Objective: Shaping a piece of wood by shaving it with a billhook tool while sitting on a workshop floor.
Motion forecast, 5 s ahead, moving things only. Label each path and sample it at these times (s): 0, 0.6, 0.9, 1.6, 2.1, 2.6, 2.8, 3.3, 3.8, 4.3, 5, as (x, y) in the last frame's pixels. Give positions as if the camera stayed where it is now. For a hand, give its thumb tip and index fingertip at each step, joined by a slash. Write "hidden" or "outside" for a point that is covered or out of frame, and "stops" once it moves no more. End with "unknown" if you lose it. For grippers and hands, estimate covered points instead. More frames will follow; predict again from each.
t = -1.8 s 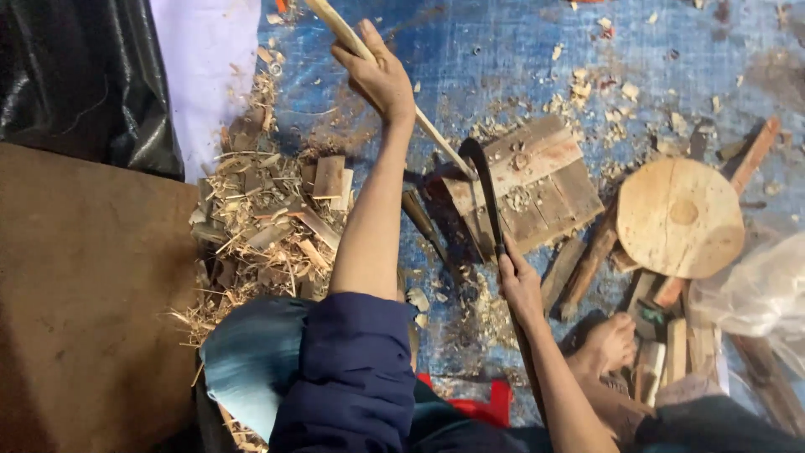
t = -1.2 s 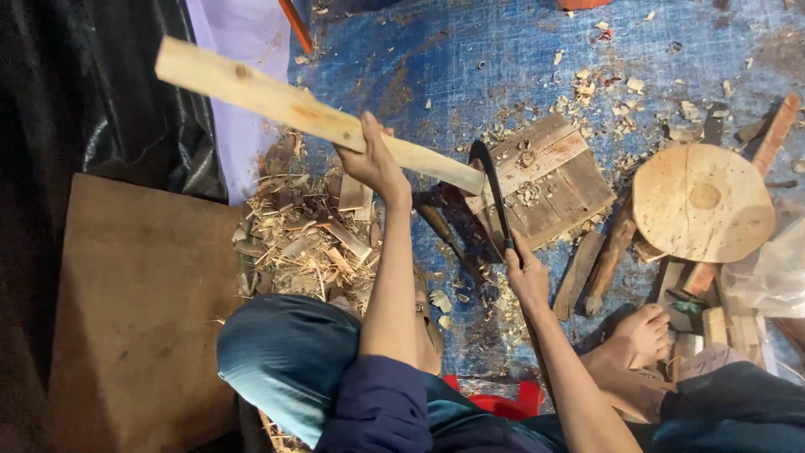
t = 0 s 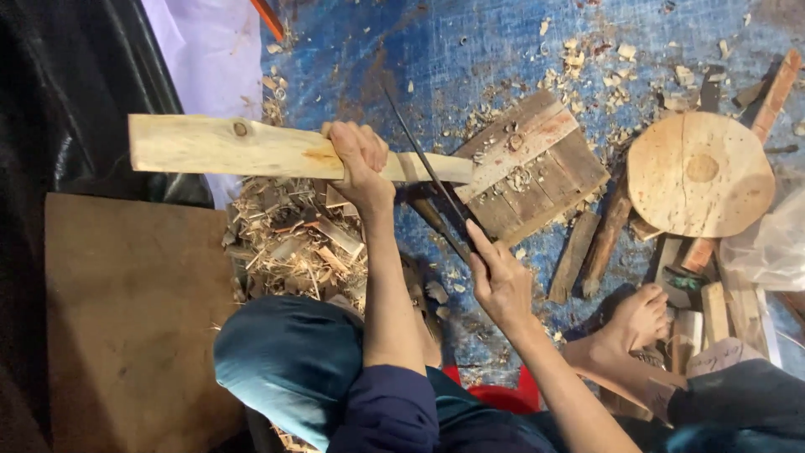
long pale wooden slat: (308, 154) (303, 157) (306, 153) (315, 173) (325, 177) (335, 172) (344, 185) (337, 186) (345, 192) (355, 186) (352, 201)
billhook with long wooden handle: (472, 237) (498, 245) (486, 246) (493, 238) (494, 228) (490, 229) (497, 241) (494, 234) (494, 227) (493, 223) (500, 240)
left hand: (330, 129)/(356, 148) (328, 132)/(350, 151) (327, 132)/(355, 148) (343, 141)/(363, 163) (354, 145)/(371, 165) (370, 140)/(381, 162) (374, 143)/(386, 165) (371, 147)/(383, 170) (381, 144)/(393, 168) (389, 144)/(395, 166) (383, 154)/(389, 174)
right hand: (476, 253)/(469, 222) (491, 251)/(485, 217) (484, 251)/(479, 218) (496, 244)/(493, 213) (490, 248)/(486, 212) (490, 244)/(487, 211) (496, 246)/(489, 214) (494, 240)/(489, 208) (495, 234)/(492, 198) (493, 234)/(490, 200) (500, 239)/(496, 211)

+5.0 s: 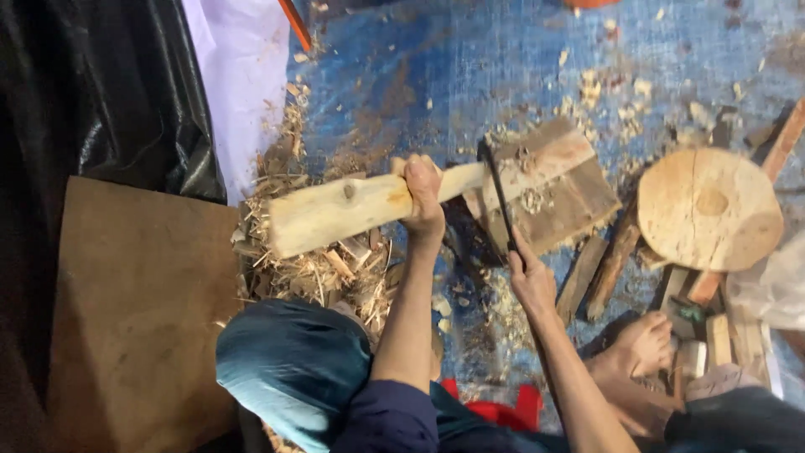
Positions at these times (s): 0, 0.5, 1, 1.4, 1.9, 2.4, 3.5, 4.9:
long pale wooden slat: (376, 200) (365, 198) (348, 200) (368, 189) (423, 201) (415, 198) (339, 200) (335, 167)
billhook with long wooden handle: (514, 252) (511, 236) (514, 236) (553, 232) (550, 230) (541, 230) (526, 233) (491, 258)
left hand: (410, 156)/(414, 177) (399, 161)/(406, 183) (364, 162)/(385, 181) (272, 186)/(297, 204) (320, 199)/(341, 197) (310, 191)/(333, 178) (312, 222)/(298, 148) (392, 145)/(419, 160)
right hand: (514, 251)/(512, 223) (510, 246)/(508, 212) (513, 235)/(516, 204) (552, 227)/(567, 199) (546, 221)/(570, 192) (529, 229)/(528, 227) (519, 237)/(531, 206) (493, 259)/(490, 228)

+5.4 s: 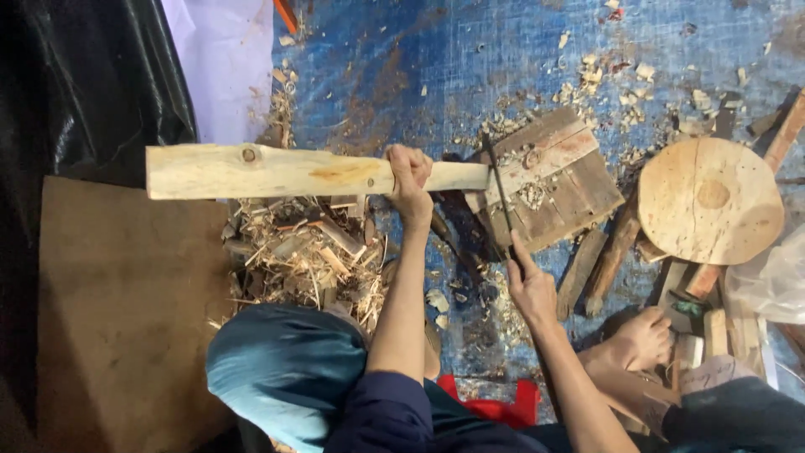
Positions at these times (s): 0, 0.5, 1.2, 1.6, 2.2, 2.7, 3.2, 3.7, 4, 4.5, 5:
long pale wooden slat: (321, 172) (321, 184) (335, 153) (333, 147) (335, 151) (351, 200) (358, 220) (370, 248) (363, 249) (365, 247) (376, 265)
billhook with long wooden handle: (514, 254) (497, 259) (508, 260) (515, 261) (506, 255) (515, 259) (512, 254) (509, 242) stops
left hand: (395, 148)/(416, 172) (394, 154)/(414, 173) (415, 144)/(408, 138) (350, 115)/(329, 98) (354, 125)/(371, 133) (365, 178)/(384, 178) (371, 202)/(405, 196) (375, 240)/(413, 239) (363, 238)/(405, 240) (363, 230)/(406, 236) (380, 246)/(419, 249)
right hand: (505, 269)/(504, 234) (491, 269)/(489, 234) (503, 265)/(509, 236) (501, 267)/(508, 231) (505, 258)/(512, 223) (506, 261)/(509, 229) (505, 261)/(507, 227) (504, 252)/(502, 218) stops

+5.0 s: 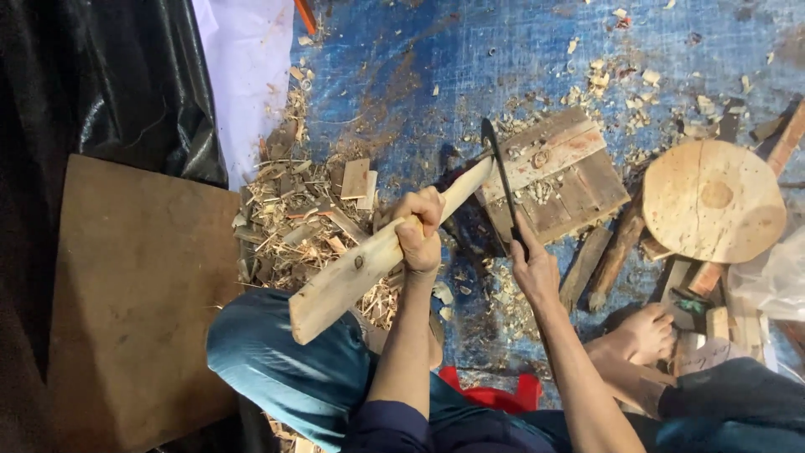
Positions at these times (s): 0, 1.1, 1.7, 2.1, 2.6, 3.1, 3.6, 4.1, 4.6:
long pale wooden slat: (391, 244) (376, 235) (361, 217) (356, 223) (353, 201) (356, 198) (353, 166) (353, 102) (361, 91)
billhook with long wooden handle: (518, 239) (519, 228) (524, 239) (536, 238) (533, 240) (536, 237) (520, 236) stops
left hand: (396, 225)/(432, 232) (371, 220)/(412, 228) (340, 233)/(401, 178) (346, 252)/(401, 172) (325, 220)/(371, 186) (304, 174)/(274, 187) (311, 141)/(300, 142) (349, 50)/(334, 45) (347, 49)/(340, 39)
right hand: (516, 241)/(516, 209) (513, 240)/(513, 208) (513, 245)/(518, 216) (526, 243)/(533, 212) (521, 245)/(528, 216) (528, 242)/(535, 214) (512, 240)/(515, 210) (508, 247)/(510, 211) (510, 249)/(516, 216)

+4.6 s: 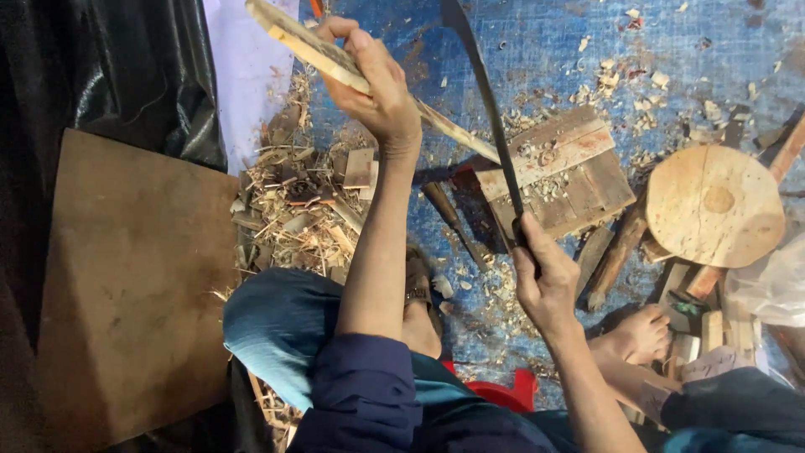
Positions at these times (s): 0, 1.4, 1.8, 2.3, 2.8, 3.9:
long pale wooden slat: (375, 86) (389, 101) (391, 98) (399, 99) (402, 103) (446, 97)
billhook with long wooden handle: (522, 237) (521, 253) (515, 253) (516, 250) (543, 246) (567, 244)
left hand: (362, 42)/(356, 32) (373, 49)/(372, 40) (383, 51)/(378, 47) (383, 50)/(385, 47) (382, 59)/(387, 51) (436, 53)/(434, 34)
right hand: (515, 249)/(522, 217) (521, 258)/(525, 226) (513, 261)/(517, 224) (515, 261)/(520, 226) (540, 256)/(552, 218) unknown

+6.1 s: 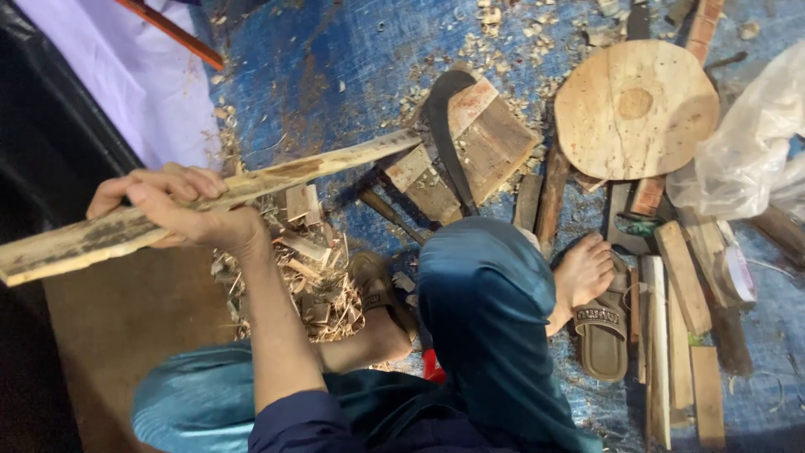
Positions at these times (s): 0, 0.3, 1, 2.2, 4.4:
long pale wooden slat: (220, 198) (258, 175) (291, 190) (297, 190) (235, 171)
left hand: (135, 178)/(126, 179) (157, 171)/(157, 140) (175, 218)/(206, 207) (185, 218)/(213, 205) (219, 136)/(206, 125)

